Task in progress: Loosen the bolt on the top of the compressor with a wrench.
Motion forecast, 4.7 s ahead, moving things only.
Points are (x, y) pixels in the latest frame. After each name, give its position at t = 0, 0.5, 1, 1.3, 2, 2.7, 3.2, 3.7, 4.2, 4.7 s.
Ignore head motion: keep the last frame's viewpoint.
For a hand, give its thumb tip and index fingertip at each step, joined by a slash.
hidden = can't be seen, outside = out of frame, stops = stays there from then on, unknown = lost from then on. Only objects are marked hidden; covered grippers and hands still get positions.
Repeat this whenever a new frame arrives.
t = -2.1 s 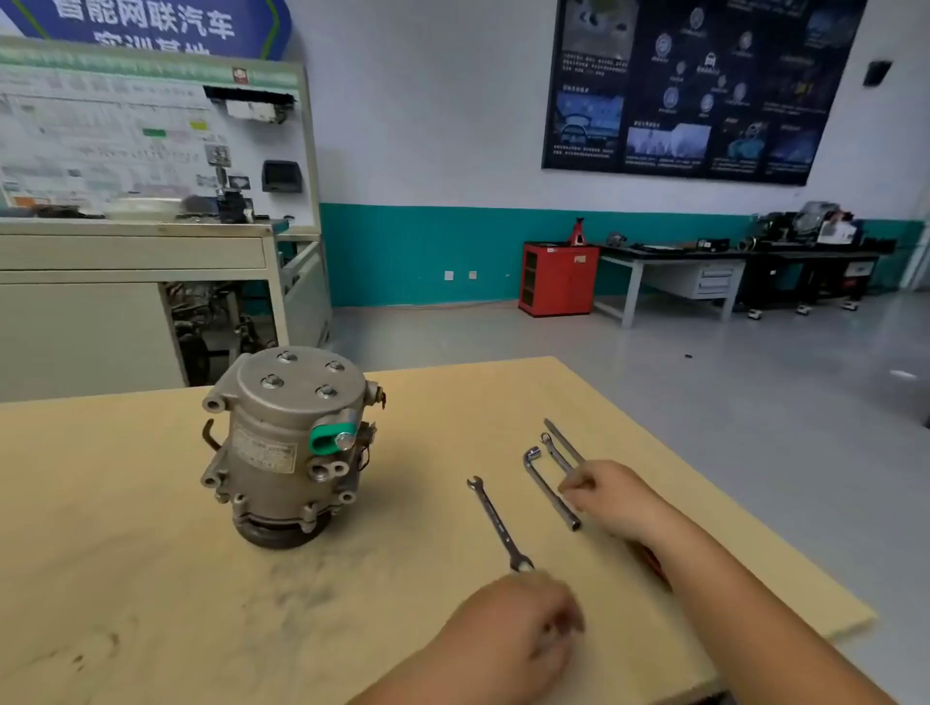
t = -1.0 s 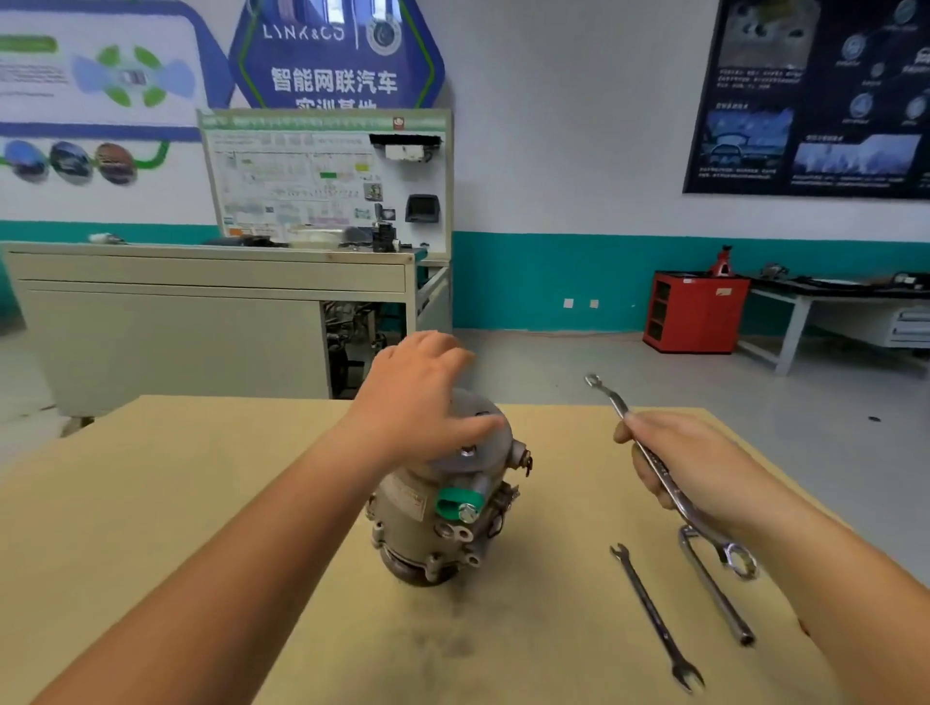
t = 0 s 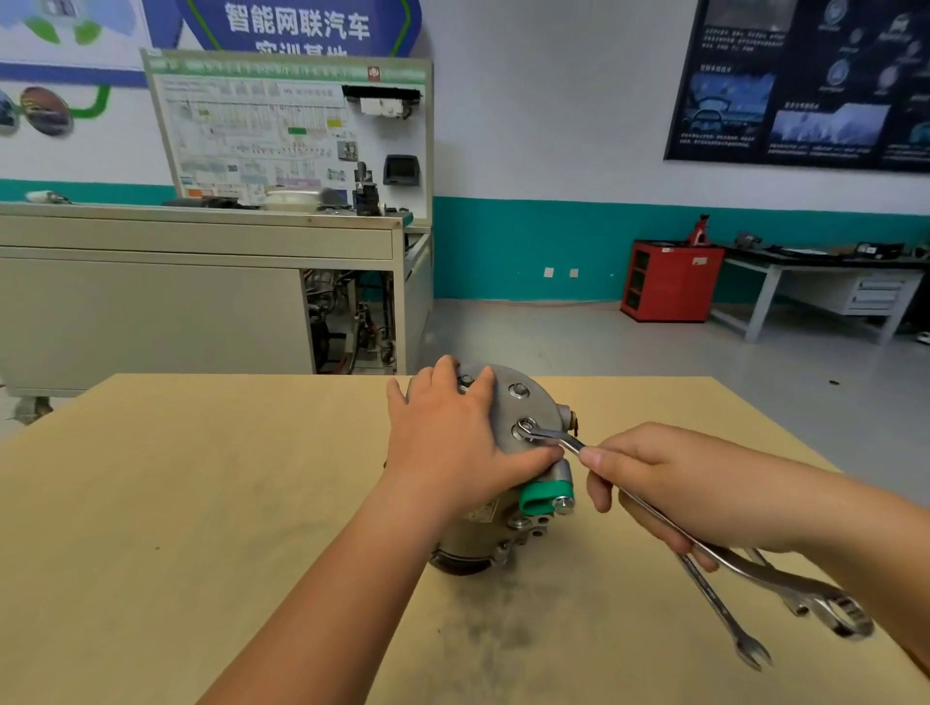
silver offset ring wrench: (661, 516) (646, 498) (602, 410) (580, 375) (642, 431) (583, 524) (592, 381) (618, 369) (528, 531) (549, 532)
left hand: (557, 445)/(489, 364) (569, 443)/(484, 360) (536, 466)/(497, 363) (532, 463)/(490, 360) (532, 463)/(483, 364) (542, 453)/(463, 367) (541, 453)/(473, 375) (547, 451)/(478, 378) (528, 444)/(467, 368) (531, 457)/(469, 373)
right hand: (572, 447)/(591, 508) (569, 453)/(620, 490) (573, 422)/(601, 411) (591, 386)/(559, 361) (595, 387)/(592, 411) (537, 452)/(524, 480) (574, 388)/(579, 404) (613, 376)/(600, 390) (529, 445)/(492, 483) (511, 453)/(503, 490)

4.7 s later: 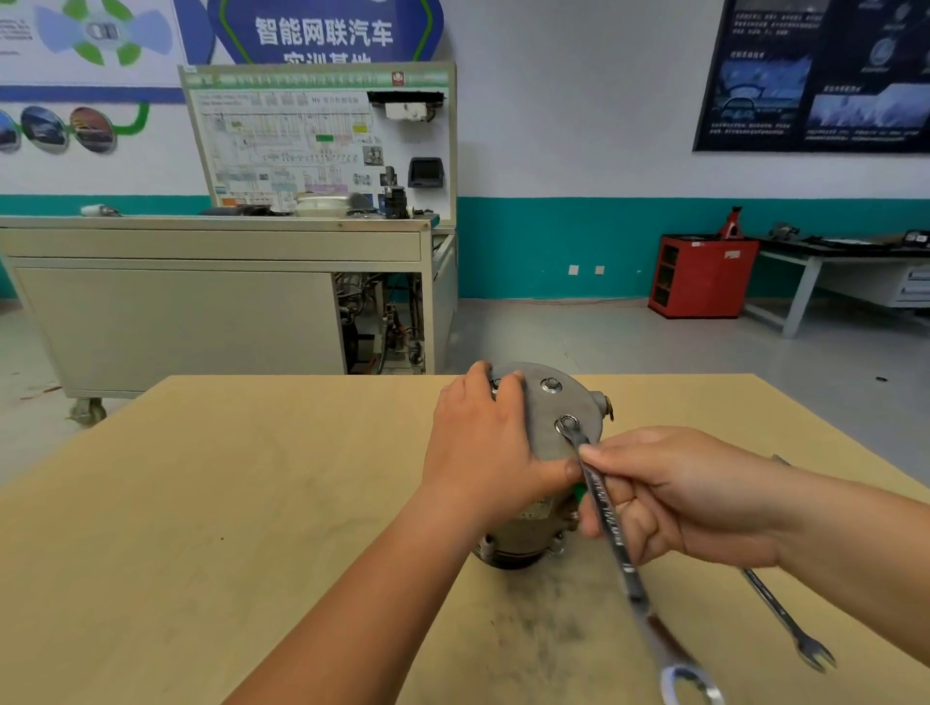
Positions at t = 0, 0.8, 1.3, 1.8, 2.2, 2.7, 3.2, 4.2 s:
silver offset ring wrench: (613, 529) (623, 505) (602, 527) (630, 388) (697, 406) (636, 524) (705, 510) (750, 508)
right hand: (570, 451)/(565, 487) (606, 435)/(595, 462) (581, 454)/(564, 481) (622, 392)/(627, 410) (669, 363)/(672, 392) (592, 448)/(568, 479) (599, 442)/(632, 493) (728, 482)/(693, 512)

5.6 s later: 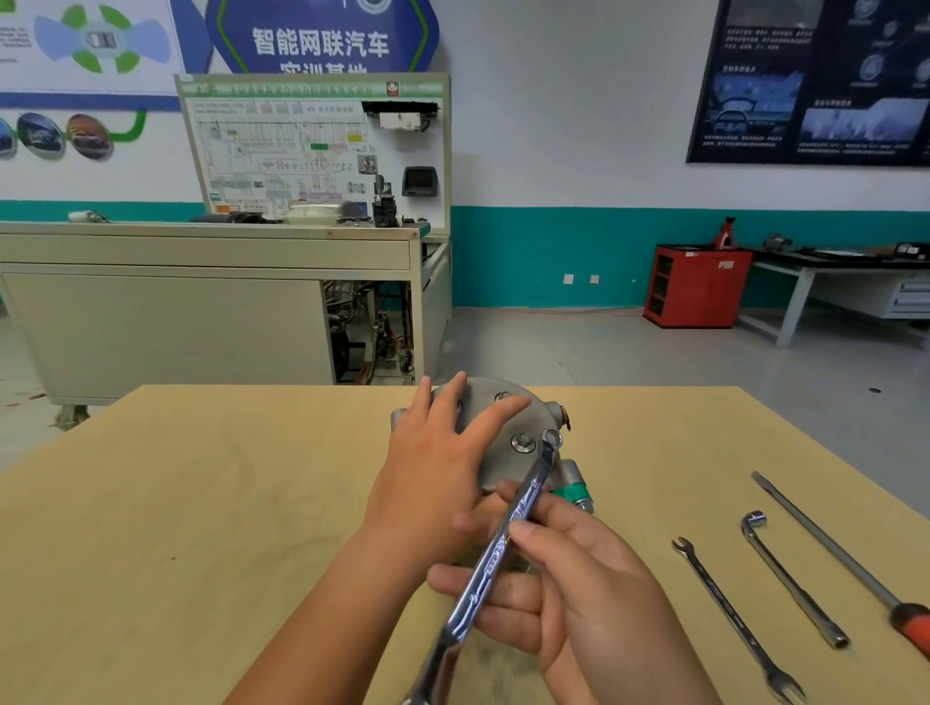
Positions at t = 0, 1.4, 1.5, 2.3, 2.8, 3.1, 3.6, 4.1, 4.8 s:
silver offset ring wrench: (497, 549) (613, 546) (656, 529) (714, 423) (555, 555) (560, 564) (564, 558) (651, 422) (685, 492)
left hand: (525, 469)/(531, 385) (551, 486)/(526, 432) (546, 488)/(524, 431) (533, 494)/(493, 439) (554, 468)/(501, 437) (542, 470)/(501, 436) (541, 474)/(535, 423) (539, 477)/(521, 422) (532, 477)/(495, 395)
right hand: (485, 522)/(467, 489) (625, 542)/(595, 480) (646, 562)/(636, 477) (746, 423)/(734, 416) outside outside/(506, 667) (482, 702)/(473, 591) (665, 396)/(642, 405) (638, 496)/(604, 442)

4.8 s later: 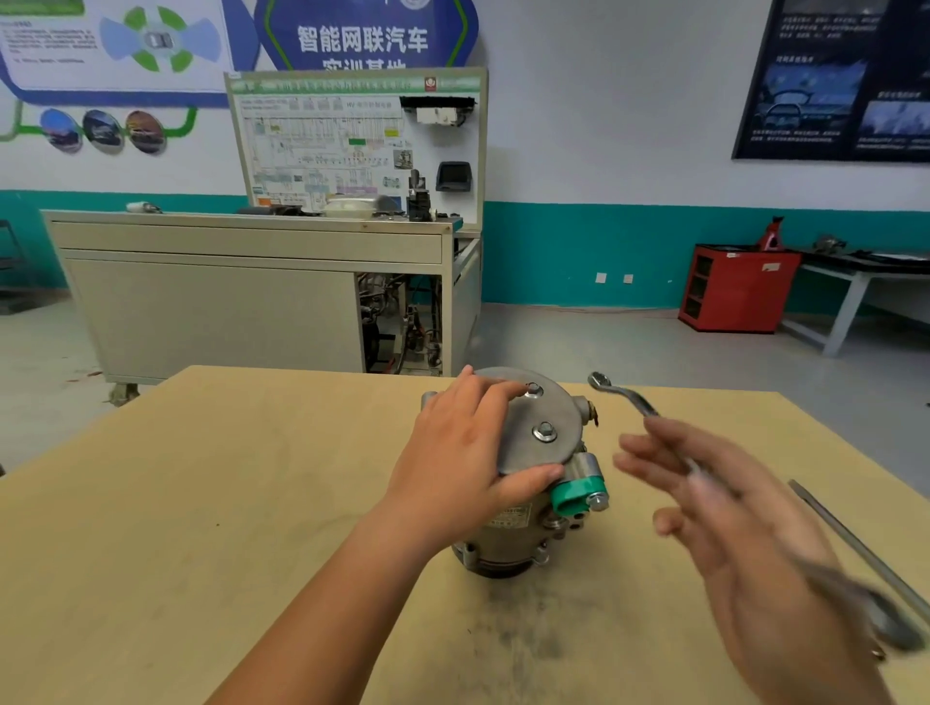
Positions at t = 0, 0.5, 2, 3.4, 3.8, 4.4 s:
silver offset ring wrench: (715, 480) (596, 544) (602, 357) hidden hidden (617, 364)
silver hex bolt: (545, 432) (554, 428) (567, 427) (547, 434) (551, 432) (558, 429)
left hand: (560, 464)/(526, 384) (566, 461)/(553, 393) (575, 466)/(529, 411) unknown
right hand: (667, 481)/(635, 429) (534, 616)/(536, 474) (606, 307)/(577, 334) unknown

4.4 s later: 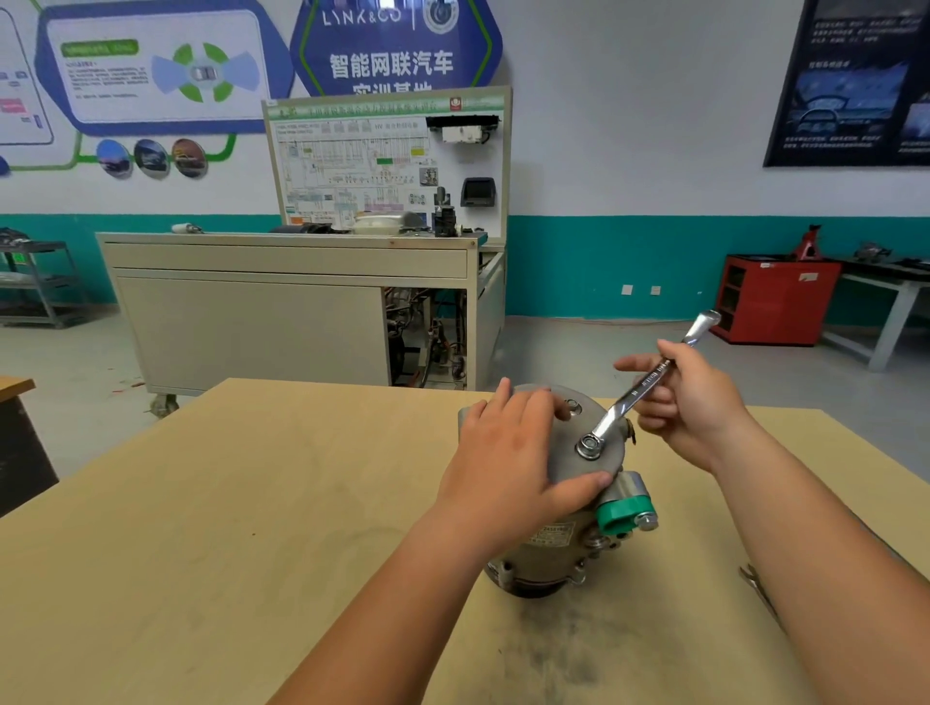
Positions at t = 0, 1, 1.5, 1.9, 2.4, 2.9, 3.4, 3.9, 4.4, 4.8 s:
silver offset ring wrench: (650, 381) (676, 557) (628, 556) (674, 553) (655, 382) (655, 340) (760, 533) (659, 565) (746, 513) (739, 483)
left hand: (606, 470)/(565, 409) (605, 465)/(585, 398) (596, 468)/(583, 424) (599, 468)/(575, 427) (605, 473)/(568, 388) (605, 473)/(566, 390) (599, 470)/(560, 396) (591, 468)/(602, 393) (613, 471)/(610, 409) (602, 470)/(596, 400)
right hand: (656, 344)/(617, 365) (627, 597)/(629, 528) (560, 616)/(591, 527) (654, 581)/(624, 501) (672, 340)/(627, 361) (671, 315)/(652, 325) (738, 571)/(737, 531) (651, 618)/(621, 492) (740, 473)/(674, 464) (724, 457)/(705, 475)

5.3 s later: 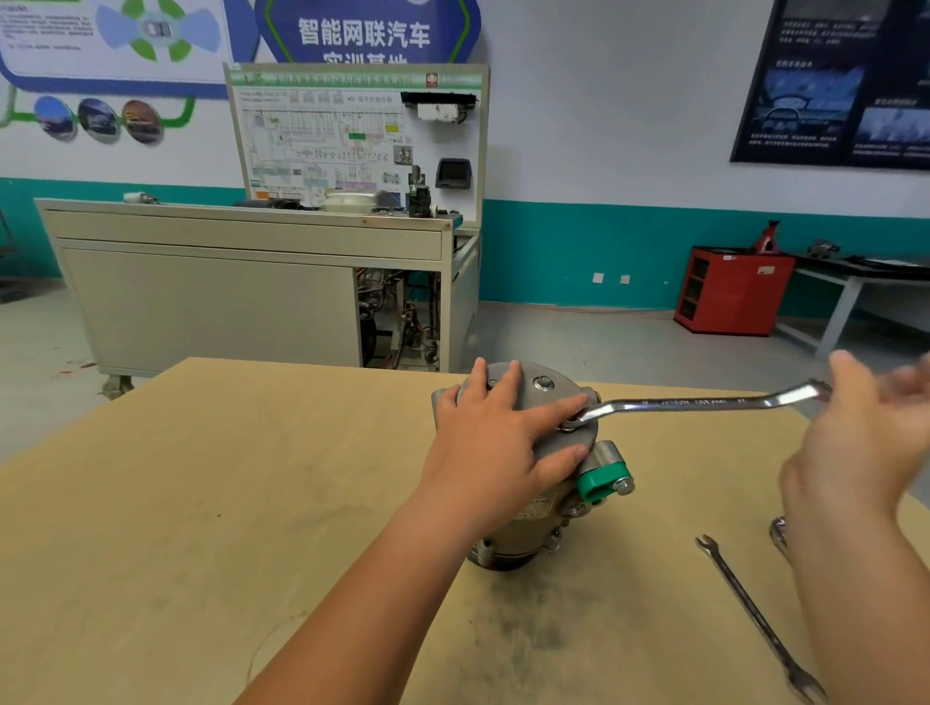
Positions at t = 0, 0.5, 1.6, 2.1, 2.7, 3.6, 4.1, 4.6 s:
silver offset ring wrench: (703, 404) (652, 376) (610, 523) (625, 526) (676, 505) (658, 472) (632, 513) (636, 390)
silver hex bolt: (568, 422) (560, 419) (554, 420) stops
left hand: (580, 440)/(588, 385) (576, 447)/(545, 347) (569, 451)/(508, 354) (569, 451)/(510, 356) (567, 444)/(505, 357) stops
right hand: (848, 342)/(896, 353) (578, 380)/(611, 396) (563, 432)/(546, 465) (559, 423)/(550, 457) (570, 423)/(579, 469) (614, 396)/(610, 418) (565, 424)/(551, 459) (592, 401)/(627, 427)

